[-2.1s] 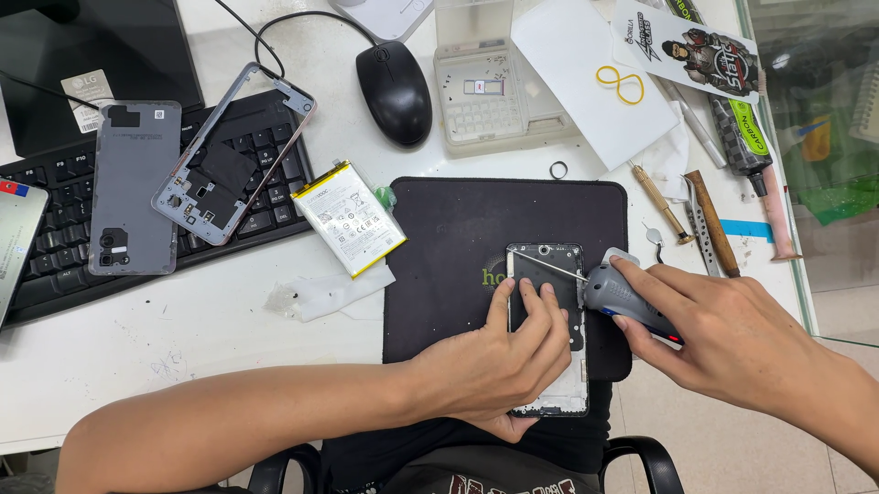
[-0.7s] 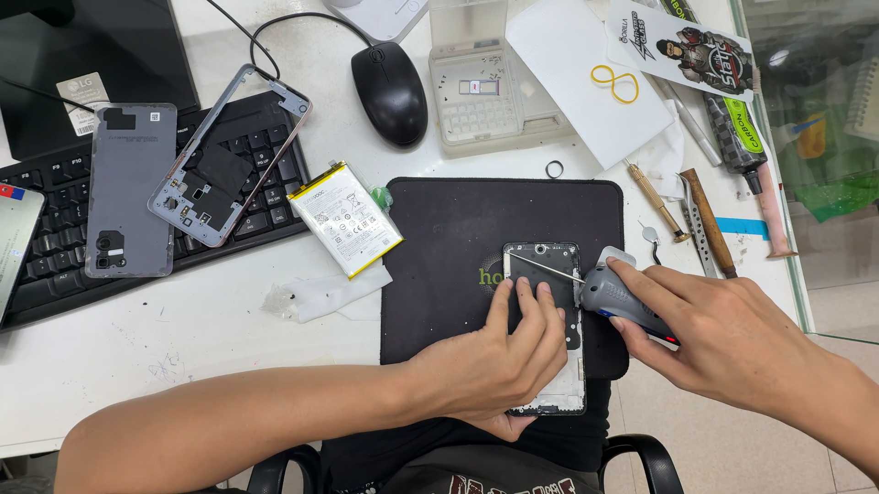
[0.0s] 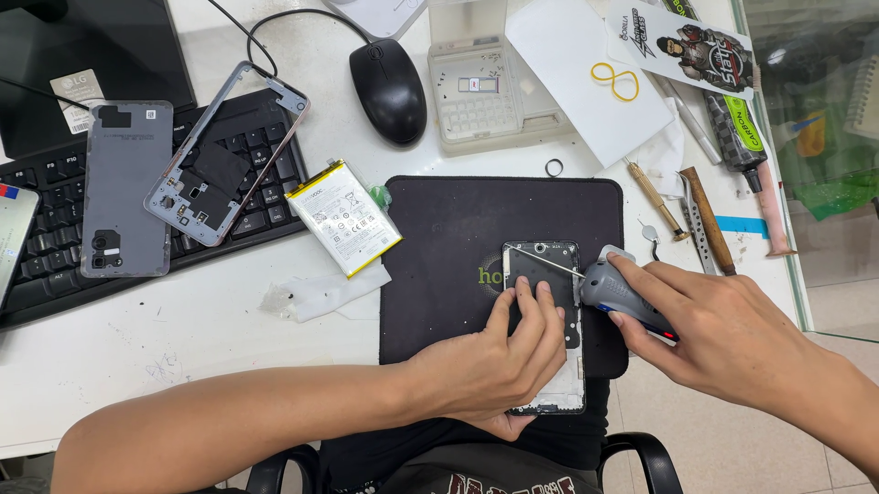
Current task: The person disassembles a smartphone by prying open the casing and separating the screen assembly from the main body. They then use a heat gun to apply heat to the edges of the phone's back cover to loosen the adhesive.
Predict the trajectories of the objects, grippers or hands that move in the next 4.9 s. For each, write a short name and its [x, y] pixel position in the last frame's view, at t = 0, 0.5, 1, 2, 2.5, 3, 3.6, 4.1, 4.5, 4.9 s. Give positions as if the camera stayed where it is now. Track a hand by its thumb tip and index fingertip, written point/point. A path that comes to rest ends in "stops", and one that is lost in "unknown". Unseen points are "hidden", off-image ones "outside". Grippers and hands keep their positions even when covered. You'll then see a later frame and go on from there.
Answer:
phone chassis with black and silver plate: [544, 328] [545, 329] [544, 329] [544, 330] [545, 330] [535, 320] [517, 305] stops
gray rotary glue remover tool: [621, 299] [622, 301] [621, 300] [620, 301] [623, 302] [633, 305] [645, 327] [646, 321] [639, 320] [633, 325]
left hand: [536, 420]/[543, 307] [534, 419]/[544, 307] [535, 417]/[543, 307] [534, 420]/[543, 308] [533, 416]/[543, 307] [489, 397]/[531, 304] [506, 369]/[508, 296] [516, 354]/[515, 283] stops
right hand: [617, 328]/[612, 256] [617, 327]/[611, 256] [616, 326]/[612, 256] [615, 327]/[612, 257] [621, 330]/[617, 257] [626, 334]/[623, 259] [636, 351]/[640, 275] [635, 344]/[647, 274] [629, 343]/[640, 274] [624, 346]/[634, 277]

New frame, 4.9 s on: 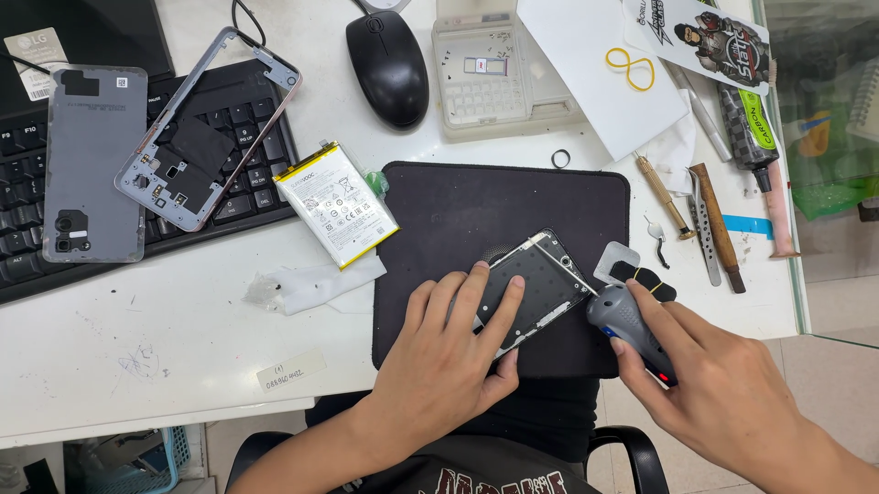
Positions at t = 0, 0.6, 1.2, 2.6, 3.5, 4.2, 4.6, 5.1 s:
gray rotary glue remover tool: [628, 328] [613, 334] [603, 341] [612, 343] stops
right hand: [617, 349]/[631, 279] [596, 352]/[620, 287] [585, 354]/[614, 293] [591, 351]/[631, 298] stops

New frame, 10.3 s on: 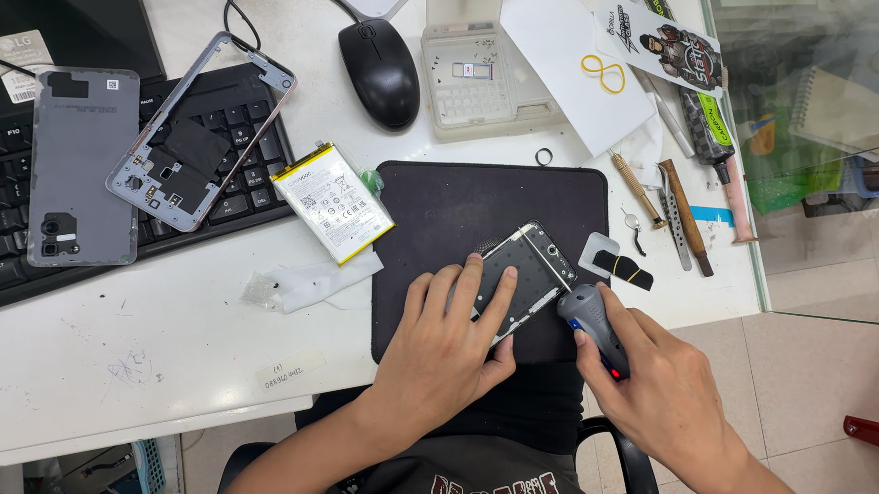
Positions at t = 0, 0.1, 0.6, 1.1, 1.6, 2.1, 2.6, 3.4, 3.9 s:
gray rotary glue remover tool: [592, 328] [587, 331] [589, 335] [591, 330] [590, 331] [592, 328] [599, 335] [556, 390] [567, 417]
left hand: [505, 339]/[505, 271] [505, 339]/[506, 271] [504, 339]/[506, 271] [504, 340]/[506, 272] [504, 339]/[504, 272] [503, 338]/[503, 272] [504, 338]/[504, 271] [525, 336]/[526, 322] [401, 312]/[422, 311]
right hand: [574, 336]/[600, 282] [570, 341]/[595, 285] [573, 344]/[600, 286] [574, 341]/[601, 285] [573, 339]/[601, 285] [575, 337]/[601, 283] [586, 346]/[599, 304] [578, 384]/[530, 370] [592, 406]/[528, 378]

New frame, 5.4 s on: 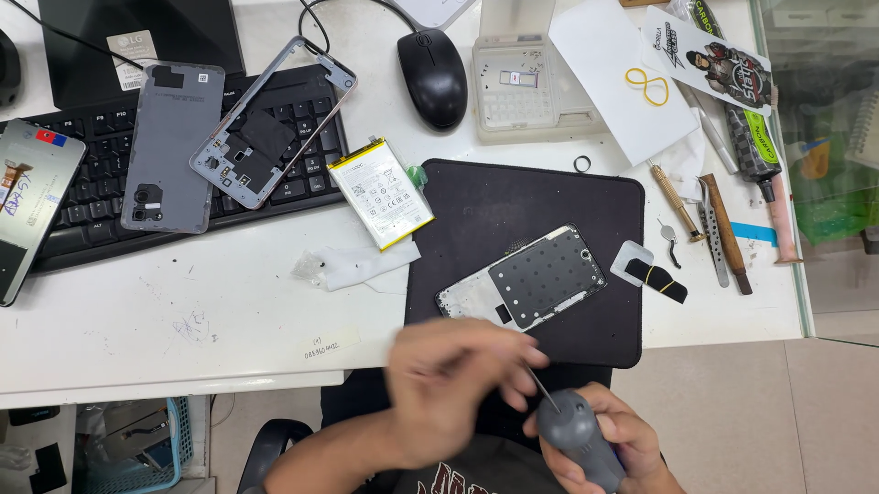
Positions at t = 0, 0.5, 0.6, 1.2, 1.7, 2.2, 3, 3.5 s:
phone chassis with black and silver plate: [522, 290] [522, 290] [522, 290] [522, 290] [522, 290] [522, 290] [530, 280] [530, 270]
gray rotary glue remover tool: [580, 439] [597, 427] [588, 426] [590, 411] [563, 419] [568, 414] [623, 330] [646, 377]
white wiping cloth: [360, 265] [360, 265] [361, 268] [312, 236] [511, 333] [401, 285] [323, 248] [323, 248]
left hand: [482, 338]/[509, 336] [360, 280]/[334, 246] [353, 281]/[335, 255] [302, 247]/[287, 239] [473, 333]/[493, 315] [391, 279]/[383, 254] [526, 336]/[518, 277] [541, 340]/[527, 284]
right hand: [609, 419]/[545, 435] [614, 406]/[554, 424] [612, 405]/[546, 417] [616, 404]/[552, 376] [590, 416]/[532, 384] [575, 430]/[558, 376] [606, 335]/[633, 289] [665, 361]/[615, 332]

